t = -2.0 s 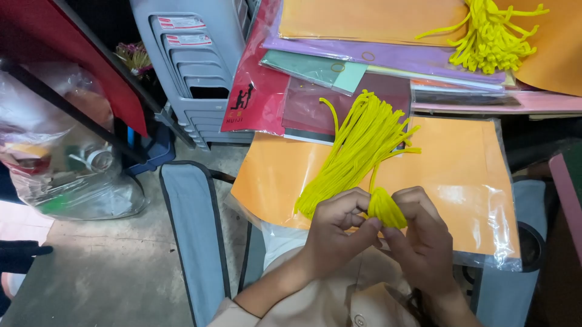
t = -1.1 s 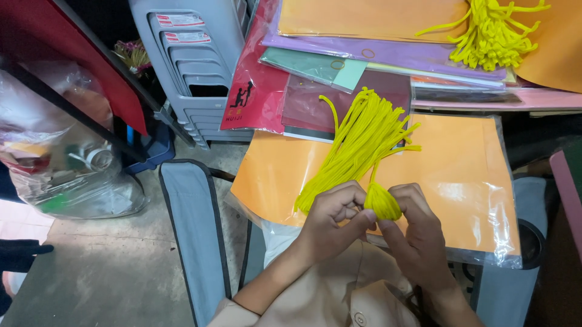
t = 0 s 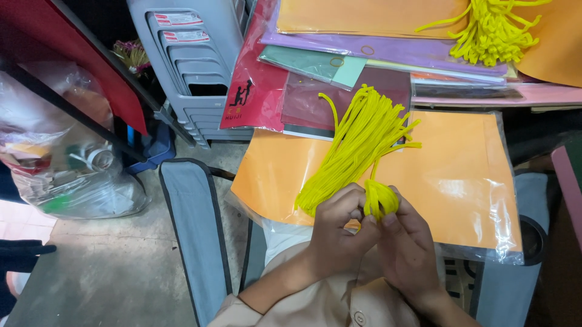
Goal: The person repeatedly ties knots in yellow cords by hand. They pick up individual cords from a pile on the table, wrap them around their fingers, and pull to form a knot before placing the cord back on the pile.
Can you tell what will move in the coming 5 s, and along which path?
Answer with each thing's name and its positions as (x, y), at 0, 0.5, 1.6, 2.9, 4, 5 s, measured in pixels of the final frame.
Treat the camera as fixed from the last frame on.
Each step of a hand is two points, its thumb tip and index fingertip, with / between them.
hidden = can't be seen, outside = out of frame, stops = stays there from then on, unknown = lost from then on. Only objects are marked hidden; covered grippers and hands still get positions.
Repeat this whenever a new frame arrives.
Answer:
yellow pipe-cleaner petal: (380, 199) (385, 196) (393, 193) (380, 201) (378, 208) (373, 211)
left hand: (372, 216)/(367, 222) (377, 214)/(378, 206) (360, 193)/(377, 183) (371, 208)/(376, 211) (359, 204)/(368, 207) (375, 214)/(369, 216)
right hand: (389, 214)/(375, 201) (386, 212)/(378, 210) (379, 211)/(387, 197) (385, 216)/(383, 213) (380, 221)/(379, 218) (368, 227)/(374, 225)

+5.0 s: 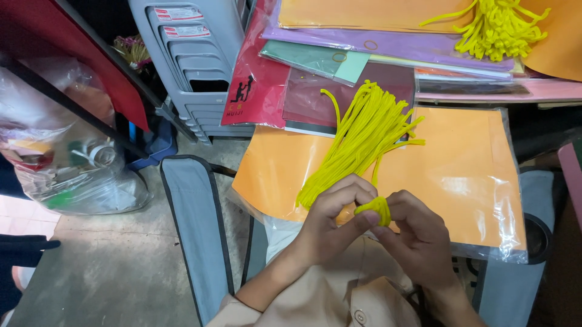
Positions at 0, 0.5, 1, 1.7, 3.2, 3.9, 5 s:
yellow pipe-cleaner petal: (376, 210) (364, 219) (366, 233) (352, 232) (354, 218) (354, 225) (373, 195)
left hand: (377, 212)/(372, 215) (376, 227)/(408, 204) (374, 239)/(412, 219) (364, 208)/(398, 216) (360, 233)/(411, 206) (364, 243)/(420, 230) (373, 208)/(376, 206)
right hand: (370, 226)/(376, 224) (371, 238)/(368, 226) (362, 243)/(357, 262) (347, 250)/(348, 246) (373, 241)/(373, 225) (370, 248)/(352, 231) (373, 216)/(371, 207)

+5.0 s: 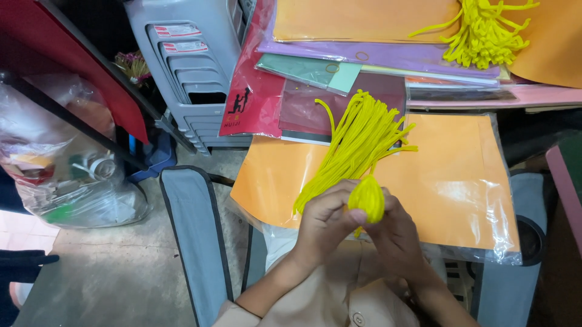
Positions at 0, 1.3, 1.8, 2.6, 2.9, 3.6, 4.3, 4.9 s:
yellow pipe-cleaner petal: (366, 199) (352, 218) (352, 221) (349, 225) (344, 221) (353, 226) (375, 216) (375, 225)
left hand: (366, 211)/(369, 209) (363, 217)/(362, 222) (369, 221)/(363, 229) (364, 237)/(361, 225) (359, 237)/(353, 220) (364, 237)/(361, 225) (358, 227)/(357, 226) (372, 228)/(366, 233)
right hand: (367, 220)/(365, 211) (365, 236)/(366, 222) (371, 238)/(373, 231) (374, 225)/(367, 223) (369, 220)/(356, 225) (377, 231)/(368, 237) (393, 209)/(378, 211) (382, 226)/(385, 233)

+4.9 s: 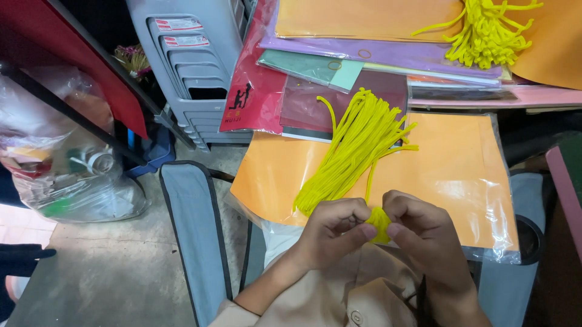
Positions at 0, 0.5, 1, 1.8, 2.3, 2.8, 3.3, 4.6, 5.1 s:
yellow pipe-cleaner petal: (378, 224) (379, 226) (370, 237) (371, 226) (413, 107) (377, 42) stops
pair of yellow pipe cleaners: hidden hidden hidden hidden hidden hidden hidden (435, 95) (349, 228)
left hand: (375, 227)/(369, 232) (373, 223)/(372, 232) (363, 229)/(366, 235) (347, 195)/(390, 195) (312, 178)/(331, 169) (333, 193)/(343, 198) (348, 202)/(345, 171) (356, 247)/(399, 234) (420, 189)/(448, 173)
right hand: (385, 225)/(388, 232) (383, 227)/(387, 235) (381, 239)/(386, 242) (363, 228)/(344, 214) (406, 125)/(410, 129) (380, 57)/(403, 31) (356, 101)/(351, 99) (513, 98)/(512, 82) (426, 171)/(452, 171)

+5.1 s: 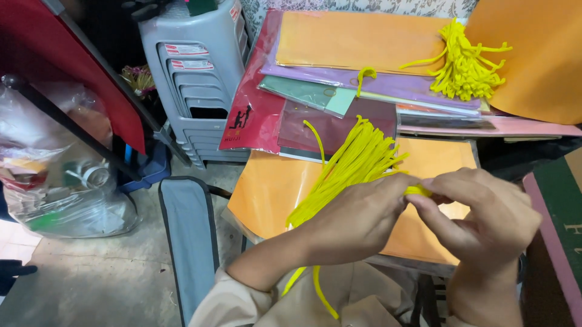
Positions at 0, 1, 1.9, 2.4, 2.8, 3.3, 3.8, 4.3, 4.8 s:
pair of yellow pipe cleaners: (341, 238) (307, 262) (311, 165) (323, 189) (315, 194) (318, 206) (357, 218) (368, 213) (337, 234)
left hand: (404, 202)/(428, 189) (387, 229)/(379, 261) (396, 186)/(388, 189) (389, 203)/(391, 205) (388, 206)/(390, 211) (396, 230)/(387, 224) (398, 226)/(393, 229) (398, 206)/(402, 212) (394, 219)/(406, 196)
right hand: (409, 187)/(431, 187) (399, 224)/(397, 218) (415, 183)/(412, 193) (415, 199)/(415, 195) (415, 219)/(416, 213) (414, 221)/(413, 213) (409, 215)/(415, 211) (415, 206)/(416, 208) (415, 203)/(415, 218)

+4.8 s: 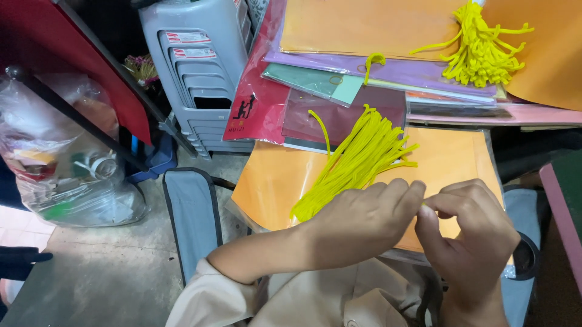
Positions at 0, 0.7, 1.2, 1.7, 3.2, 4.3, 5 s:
pair of yellow pipe cleaners: (342, 230) (295, 261) (329, 230) (324, 160) (259, 215) (333, 247) (360, 204)
left hand: (402, 214)/(415, 191) (399, 246)/(408, 259) (378, 142)/(399, 154) (295, 123)/(328, 136) (162, 216)/(184, 211) (364, 196)/(372, 219) (372, 206)/(364, 219)
right hand: (424, 198)/(424, 214) (426, 239)/(426, 246) (347, 189)/(335, 167) (335, 171)/(319, 192) (369, 225)/(364, 221) (372, 197)/(374, 196) (375, 201)/(376, 197)

